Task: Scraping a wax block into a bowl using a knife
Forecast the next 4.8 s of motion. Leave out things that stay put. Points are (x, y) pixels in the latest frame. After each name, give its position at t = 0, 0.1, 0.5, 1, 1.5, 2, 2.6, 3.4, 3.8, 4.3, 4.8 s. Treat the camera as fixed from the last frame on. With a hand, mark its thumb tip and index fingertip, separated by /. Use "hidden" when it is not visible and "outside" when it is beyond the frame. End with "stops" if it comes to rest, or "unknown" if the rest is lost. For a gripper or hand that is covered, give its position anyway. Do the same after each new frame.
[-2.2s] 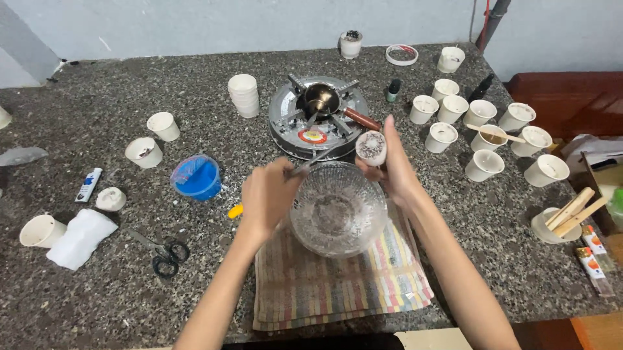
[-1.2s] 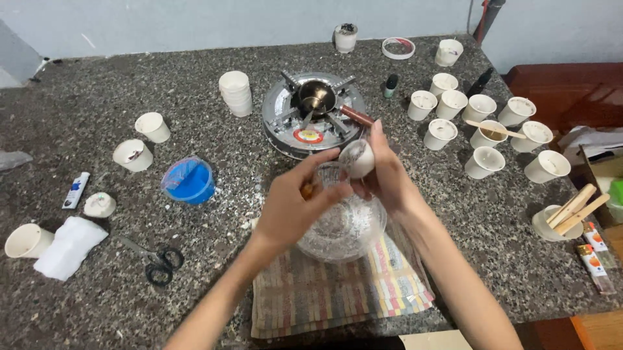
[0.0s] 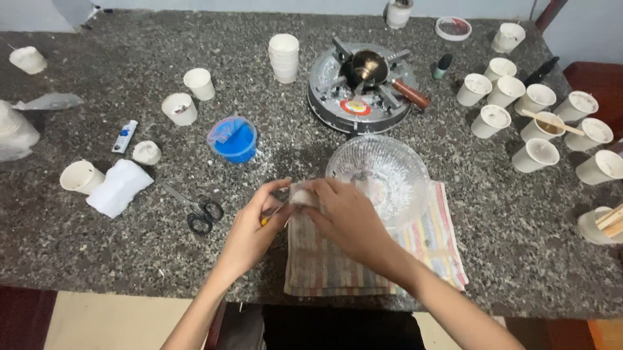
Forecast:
yellow-handled knife: (280, 206) (271, 211) (255, 238) (279, 245) (281, 248) (283, 244) (284, 239) (288, 240) (293, 233) (278, 240) (323, 207)
white speckled wax block: (304, 196) (300, 201) (295, 229) (297, 228) (305, 222) (306, 222) (307, 224) (302, 228) (302, 227) (285, 225) (346, 171)
left hand: (291, 210)/(291, 184) (283, 213)/(275, 184) (261, 252)/(264, 246) (274, 278)/(275, 267) (274, 277)/(276, 253) (270, 278)/(277, 247) (262, 272)/(273, 260) (270, 275)/(277, 263) (276, 266)/(287, 243) (279, 262)/(273, 263) (326, 218)/(326, 205)
right hand: (303, 208)/(304, 191) (297, 213)/(300, 195) (295, 236)/(302, 219) (291, 242)/(310, 220) (300, 235)/(318, 223) (326, 233)/(324, 209) (308, 240)/(324, 230) (310, 242)/(319, 235) (320, 239)/(321, 233) (289, 235)/(298, 227) (348, 176)/(357, 177)

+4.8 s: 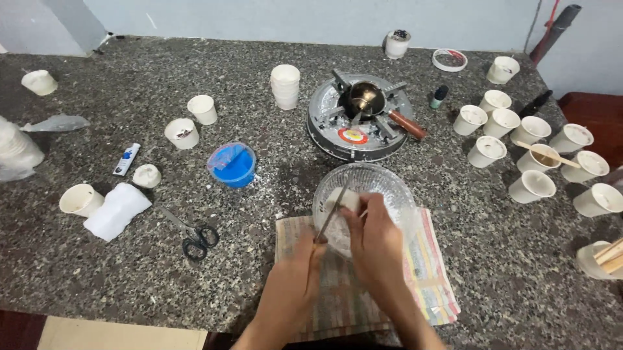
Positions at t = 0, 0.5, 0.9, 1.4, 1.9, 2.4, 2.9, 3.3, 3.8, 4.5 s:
yellow-handled knife: (319, 238) (291, 243) (285, 261) (285, 261) (285, 261) (285, 261) (285, 261) (285, 261) (287, 256) (242, 304)
white speckled wax block: (344, 201) (371, 189) (372, 198) (381, 210) (375, 209) (370, 210) (379, 185) (384, 190) (372, 200) (302, 265)
left hand: (323, 249)/(323, 234) (292, 250)/(278, 239) (359, 215)/(361, 190) (369, 217)/(367, 206) (362, 214)/(365, 195) (360, 219)/(361, 199) (363, 192)/(367, 174) (369, 209)/(357, 208) (288, 271)/(273, 259) (247, 313)/(246, 303)
right hand: (345, 208)/(354, 207) (384, 199)/(381, 197) (383, 202)/(376, 189) (386, 221)/(372, 199) (385, 214)/(364, 198) (376, 214)/(354, 195) (399, 168)/(378, 191) (395, 179)/(381, 199) (376, 201)/(362, 200) (322, 286)/(302, 259)

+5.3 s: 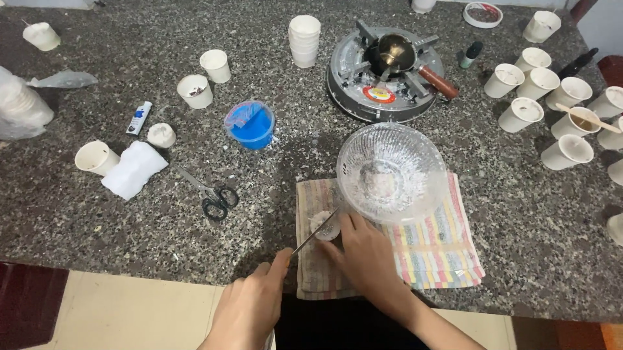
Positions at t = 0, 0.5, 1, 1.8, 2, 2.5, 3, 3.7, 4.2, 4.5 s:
yellow-handled knife: (295, 252) (297, 248) (301, 242) (315, 236) (305, 252) (318, 236) (266, 241) (327, 187) stops
white speckled wax block: (325, 226) (326, 225) (325, 227) (322, 226) (320, 228) (321, 224) (324, 235) (395, 205) (400, 164) (387, 158)
broken wax piece: hidden hidden hidden hidden hidden hidden (318, 216) (323, 215) (308, 207) (325, 169)
left hand: (275, 285)/(289, 253) (271, 291)/(286, 267) (281, 277)/(290, 261) (290, 268)/(304, 235) (289, 280)/(285, 275) (290, 258)/(303, 226) (261, 251)/(257, 252) (315, 220)/(318, 203) (294, 206)/(305, 206) (314, 163)/(320, 167)
right hand: (318, 242)/(340, 222) (320, 242)/(341, 228) (320, 244)/(336, 224) (322, 241)/(336, 222) (321, 243)/(336, 221) (327, 238)/(335, 233) (326, 250)/(336, 224) (393, 229)/(398, 191) (393, 185)/(400, 157) (381, 178)/(387, 149)

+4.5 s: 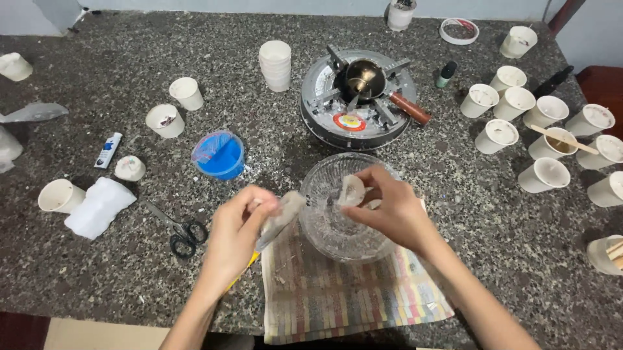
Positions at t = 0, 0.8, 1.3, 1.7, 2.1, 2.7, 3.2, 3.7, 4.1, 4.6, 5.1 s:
yellow-handled knife: (256, 255) (256, 255) (256, 255) (256, 255) (256, 255) (249, 266) (247, 270) (245, 269) (218, 254) (334, 162) (369, 167)
white speckled wax block: (351, 192) (349, 167) (350, 166) (368, 180) (358, 193) (338, 210) (346, 190) (347, 202) (361, 184) (370, 161) (371, 162)
broken wax piece: (286, 207) (335, 173) hidden hidden hidden hidden hidden hidden (355, 199) stops
left hand: (273, 203)/(279, 206) (335, 169)/(332, 173) (337, 172)/(334, 178) (336, 192)/(333, 189) (352, 230)/(341, 216) (239, 276)/(227, 269) (239, 277)/(228, 269) (241, 273)/(239, 268) (243, 247)/(239, 243) (328, 174)/(345, 160) (368, 159)/(366, 166)
right hand: (345, 214)/(353, 181) (345, 173)/(340, 166) (338, 169)/(345, 162) (364, 187)/(366, 175) (364, 202)/(360, 184) (347, 216)/(344, 209) (346, 198)/(350, 176) (345, 205)/(348, 204) (356, 156)/(348, 197) (371, 136)/(353, 167) (383, 150)/(368, 158)

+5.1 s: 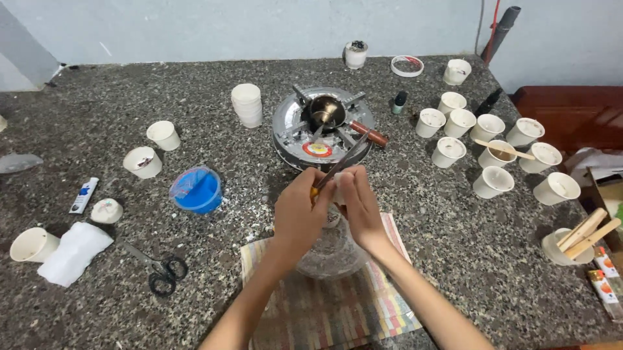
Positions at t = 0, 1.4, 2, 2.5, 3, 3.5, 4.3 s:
yellow-handled knife: (320, 186) (314, 203) (315, 205) (309, 196) (327, 192) (327, 207) (331, 208)
white speckled wax block: (338, 185) (339, 197) (337, 191) (345, 183) (353, 182) (348, 183) (357, 199)
left hand: (332, 182)/(331, 188) (327, 198)/(331, 190) (325, 198)/(326, 193) (302, 183)/(329, 169) (319, 188)/(339, 177) (343, 208)/(338, 171) (349, 208)/(352, 181)
right hand: (346, 173)/(335, 182) (337, 184)/(330, 189) (337, 186)/(326, 189) (354, 179)/(344, 170) (345, 187)/(355, 170) (356, 176)/(339, 179) (359, 176)/(344, 187)

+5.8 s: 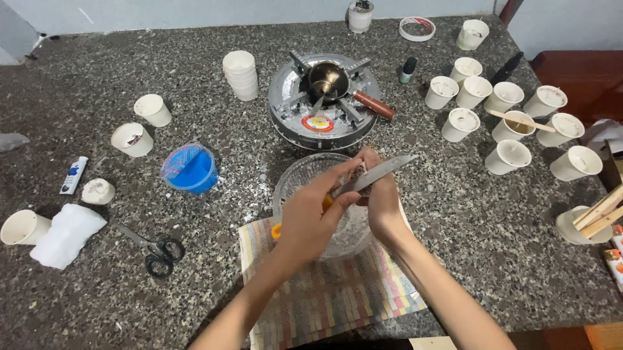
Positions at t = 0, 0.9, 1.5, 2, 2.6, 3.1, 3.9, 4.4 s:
left hand: (358, 194)/(359, 158) (352, 186)/(351, 168) (362, 193)/(360, 155) (356, 188)/(359, 160) (359, 194)/(360, 160) (359, 192)/(355, 165) (357, 186)/(351, 173) (363, 194)/(363, 162)
right hand: (367, 151)/(351, 171) (351, 158)/(343, 176) (366, 148)/(347, 166) (364, 148)/(351, 170) (370, 151)/(354, 166) (361, 153)/(346, 168) (357, 161)/(344, 175) (370, 152)/(357, 169)

